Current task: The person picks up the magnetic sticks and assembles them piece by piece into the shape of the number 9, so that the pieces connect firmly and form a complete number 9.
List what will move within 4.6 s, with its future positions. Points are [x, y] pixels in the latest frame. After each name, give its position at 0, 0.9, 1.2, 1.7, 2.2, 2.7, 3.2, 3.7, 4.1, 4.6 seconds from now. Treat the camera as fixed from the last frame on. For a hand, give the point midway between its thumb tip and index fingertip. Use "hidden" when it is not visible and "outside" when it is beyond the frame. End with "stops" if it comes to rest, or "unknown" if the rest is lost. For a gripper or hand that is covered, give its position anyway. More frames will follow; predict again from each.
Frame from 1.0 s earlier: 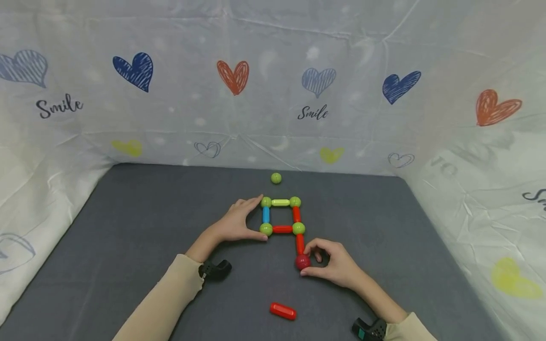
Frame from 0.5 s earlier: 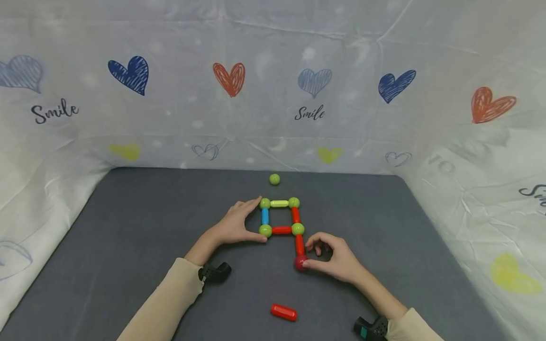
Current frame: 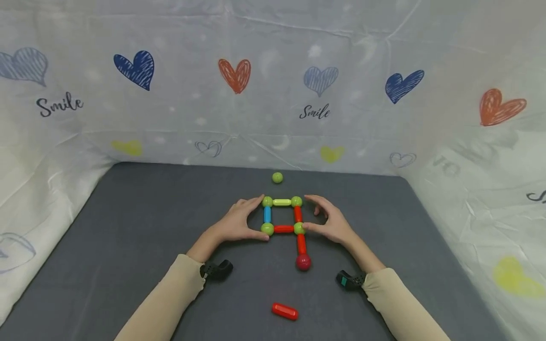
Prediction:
red magnetic stick: [285, 311] [285, 311] [285, 311] [285, 311] [285, 311] [286, 312] [285, 282] [280, 259] [283, 260] [284, 262]
left hand: [264, 217] [265, 216] [262, 212] [282, 271] [285, 309] [283, 312] [283, 283] [278, 261] stops

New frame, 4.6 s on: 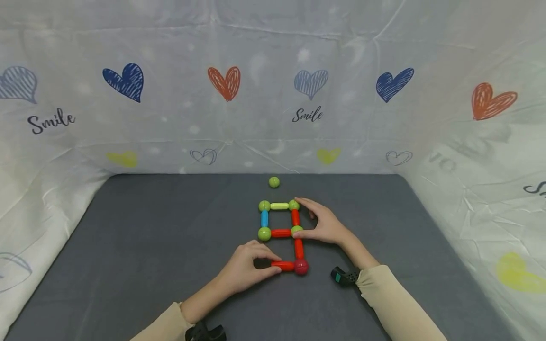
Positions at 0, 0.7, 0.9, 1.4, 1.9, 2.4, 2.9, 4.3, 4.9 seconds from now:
green magnetic ball: [274, 182] [274, 182] [274, 182] [274, 182] [274, 182] [273, 182] [253, 189] [263, 264] [266, 267]
left hand: [280, 267] [280, 269] [278, 262] [258, 190] [270, 181] [273, 183] [253, 190] [267, 265] [270, 269]
right hand: [292, 216] [292, 215] [292, 216] [292, 216] [292, 216] [292, 216] [293, 216] [288, 267] [287, 269]

